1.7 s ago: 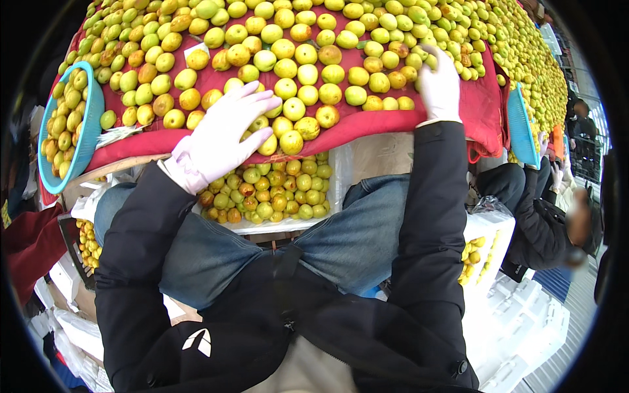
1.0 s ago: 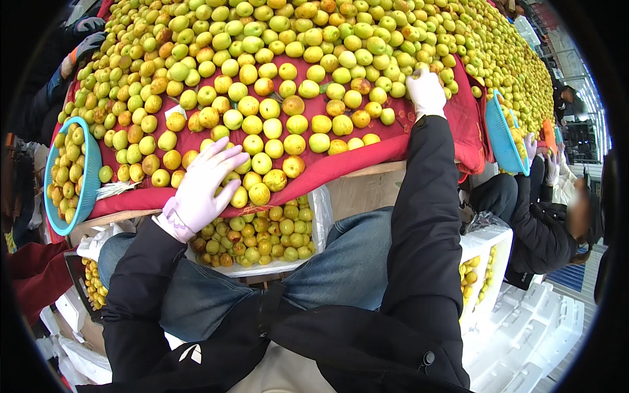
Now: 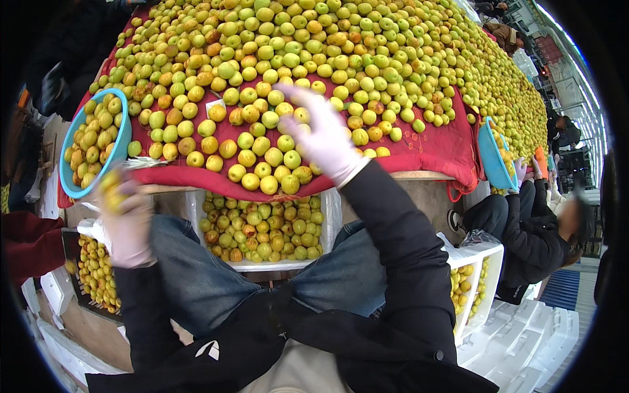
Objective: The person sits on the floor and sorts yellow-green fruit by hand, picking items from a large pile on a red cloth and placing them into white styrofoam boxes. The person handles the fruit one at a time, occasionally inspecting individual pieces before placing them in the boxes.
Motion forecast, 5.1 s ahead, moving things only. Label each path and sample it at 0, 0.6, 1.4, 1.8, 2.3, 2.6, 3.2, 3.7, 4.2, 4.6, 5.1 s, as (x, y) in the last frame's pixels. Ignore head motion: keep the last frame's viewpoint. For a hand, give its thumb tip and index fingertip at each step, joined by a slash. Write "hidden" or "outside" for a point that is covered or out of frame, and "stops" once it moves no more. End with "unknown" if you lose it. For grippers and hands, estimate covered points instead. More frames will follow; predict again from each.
yellow fruit with brown blush: hidden (418, 68) (433, 130) (414, 215) (470, 268) hidden hidden hidden hidden hidden hidden
orange-yellow fruit: hidden hidden hidden hidden hidden hidden (299, 180) (255, 204) (254, 217) hidden hidden
yellow-green fruit: hidden hidden hidden hidden hidden hidden hidden hidden (309, 130) (296, 136) (295, 132)
left hand: (102, 186)/(114, 170) (84, 256)/(89, 251) (146, 169)/(154, 148) (142, 170)/(153, 148) (146, 175)/(158, 152) (156, 176)/(166, 152) (220, 150)/(215, 119) (208, 135)/(204, 105) (225, 137)/(215, 104) (229, 127)/(228, 109) (260, 157)/(264, 136)
right hand: (284, 125)/(286, 93) (417, 71)/(422, 55) (449, 135)/(432, 109) (401, 247)/(434, 160) (466, 271)/(473, 259) (460, 303)/(466, 296) (282, 142)/(292, 106) (255, 211)/(245, 188) (258, 223)/(249, 205) (295, 142)/(296, 126) (301, 139)/(294, 115)

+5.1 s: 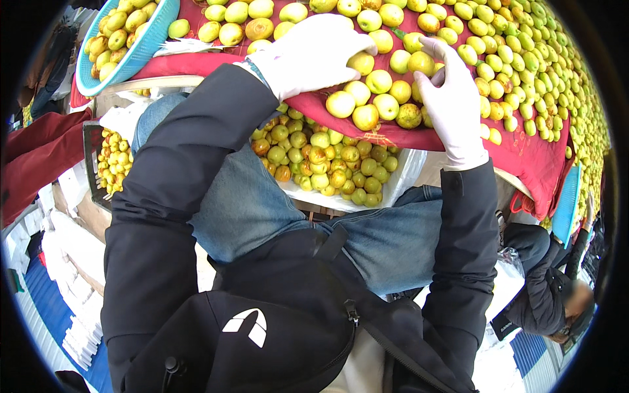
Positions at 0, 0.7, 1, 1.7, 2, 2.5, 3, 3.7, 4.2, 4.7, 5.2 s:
yellow-green fruit: (421, 64) (442, 70) (470, 74) (521, 86) (524, 86) hidden hidden hidden hidden hidden hidden
yellow fruit: (361, 64) (109, 156) hidden hidden hidden hidden hidden hidden hidden hidden hidden
yellow-green fruit: hidden hidden hidden outside outside (309, 6) (289, 31) hidden hidden hidden hidden
orange-brown fruit: hidden hidden hidden hidden hidden hidden hidden hidden hidden outside (161, 6)
left hand: (358, 72)/(371, 48) (112, 158)/(102, 144) (146, 78)/(146, 50) outside (397, 29)/(401, 14) (408, 36)/(403, 26) (300, 56)/(282, 14) (166, 40)/(151, 2) (367, 36)/outside outside (171, 12)/outside
right hand: (420, 74)/(423, 42) (436, 48)/(427, 44) (410, 43)/(406, 27) (532, 63)/(527, 46) (534, 63)/(530, 47) (530, 63)/(525, 44) (515, 57)/(509, 40) (495, 56)/(488, 40) (471, 51)/(468, 36) (472, 47)/(470, 32) (468, 51)/(465, 35)

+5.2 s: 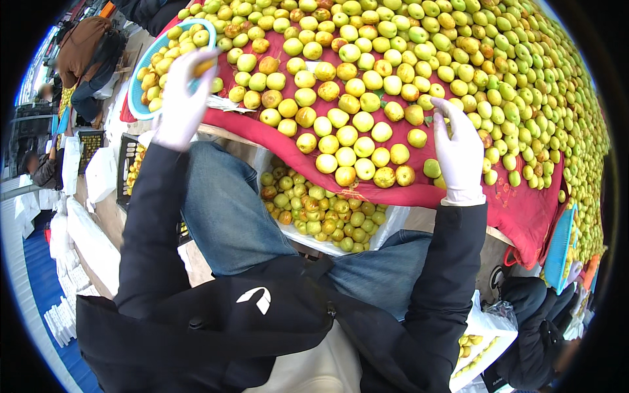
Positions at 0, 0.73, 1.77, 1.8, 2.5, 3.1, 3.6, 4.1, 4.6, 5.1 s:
red-mottled yellow fruit: hidden hidden (400, 128) (400, 128) (405, 121) (446, 129) (441, 120) (431, 124) (428, 130) (426, 137)
yellow-green fruit: hidden hidden hidden hidden hidden (455, 169) (453, 158) (448, 158) hidden hidden
yellow-brown fruit: hidden hidden hidden hidden hidden hidden hidden (397, 149) (398, 147) (163, 131)
left hand: (210, 74)/(211, 56) (318, 48)/(330, 25) (162, 117)/(151, 99) (175, 111)/(167, 89) (363, 172)/(380, 152) (415, 173)/(422, 151) (391, 160)/(404, 125) (391, 173)/(390, 165) (388, 178)/(396, 164) (176, 135)/(160, 111)
right hand: (438, 115)/(436, 100) (406, 142)/(400, 129) (453, 132)/(448, 117) (443, 130)/(435, 112) (412, 129)/(412, 106) (449, 146)/(438, 115) (438, 135)/(438, 105) (429, 138)/(435, 108) (422, 140)/(436, 119) (423, 147)/(434, 128)

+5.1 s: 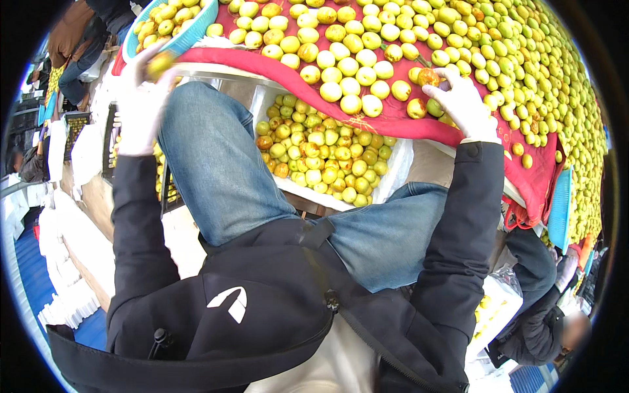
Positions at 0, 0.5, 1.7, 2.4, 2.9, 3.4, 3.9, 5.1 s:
yellow fruit: hidden hidden (313, 63) (245, 122) hidden hidden hidden hidden
left hand: (173, 69)/(159, 45) (201, 44)/(205, 19) (321, 61)/(331, 70) (255, 95)/(284, 80) (251, 16)/(248, 0) (204, 7)/outside (309, 51)/(309, 19) (287, 27)/(287, 14)
right hand: (426, 89)/(434, 75) (446, 91)/(450, 69) (354, 97)/(358, 42) (357, 96)/(363, 59) (352, 96)/(366, 51) (346, 102)/(349, 63) (340, 79)/(359, 47) (381, 72)/(390, 54)

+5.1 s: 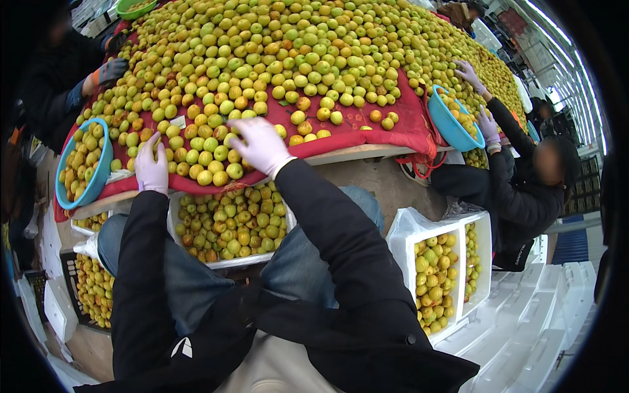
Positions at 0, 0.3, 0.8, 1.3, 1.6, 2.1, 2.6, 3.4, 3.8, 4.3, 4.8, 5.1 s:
yellow-green fruit: hidden hidden hidden hidden hidden hidden hidden hidden hidden hidden (270, 82) (201, 149)
left hand: (161, 143)/(157, 133) (169, 138)/(165, 132) (172, 136)/(171, 130) (176, 136)/(173, 130) (174, 138)/(173, 131) (177, 139)/(165, 124) (181, 141)/(175, 123) (202, 155)/(202, 129) (202, 147)/(203, 122) (195, 139)/(210, 138) (204, 142)/(218, 136) (198, 135)/(216, 137)
right hand: (231, 141)/(232, 125) (263, 121)/(267, 108) (273, 121)/(274, 112) (271, 121)/(277, 111) (269, 124)/(274, 111) (258, 128)/(261, 113) (272, 108)/(267, 97) (279, 72)/(279, 70) (277, 71)/(275, 67) (220, 124)/(218, 114) (269, 86)/(265, 75) (238, 98)/(232, 83)

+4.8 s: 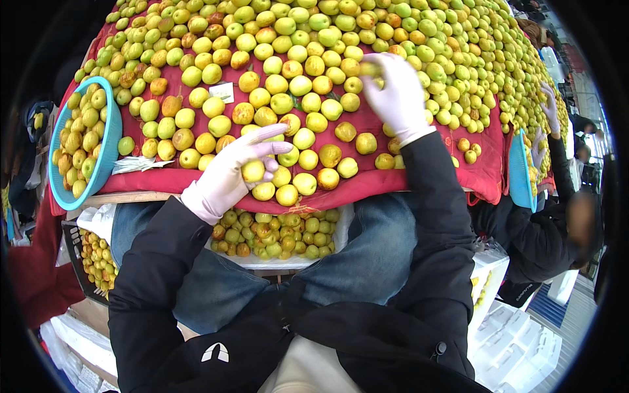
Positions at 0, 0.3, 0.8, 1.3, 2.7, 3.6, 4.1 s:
pale yellow fruit: (253, 171) (249, 173) (253, 175) (248, 179) (255, 200) (187, 215) (205, 224)
yellow-green fruit: (371, 69) (259, 148) (269, 153) (251, 147) (261, 172) (197, 193) (210, 195)
orange-yellow fruit: hidden hidden (308, 89) (269, 165) (277, 188) (213, 202) (225, 207)
green fruit: hidden hidden hidden hidden (285, 161) (225, 172) (230, 174)
left hand: (267, 142)/(283, 126) (259, 130)/(281, 128) (253, 125)/(287, 134) (247, 122)/(265, 156) (260, 141)/(300, 144) (185, 164)/(249, 162) (196, 161)/(248, 154)
right hand: (368, 73)/(367, 56) (324, 79)/(319, 55) (313, 101)/(307, 75) (428, 89)/(425, 73) (416, 9)/(434, 9) outside outside

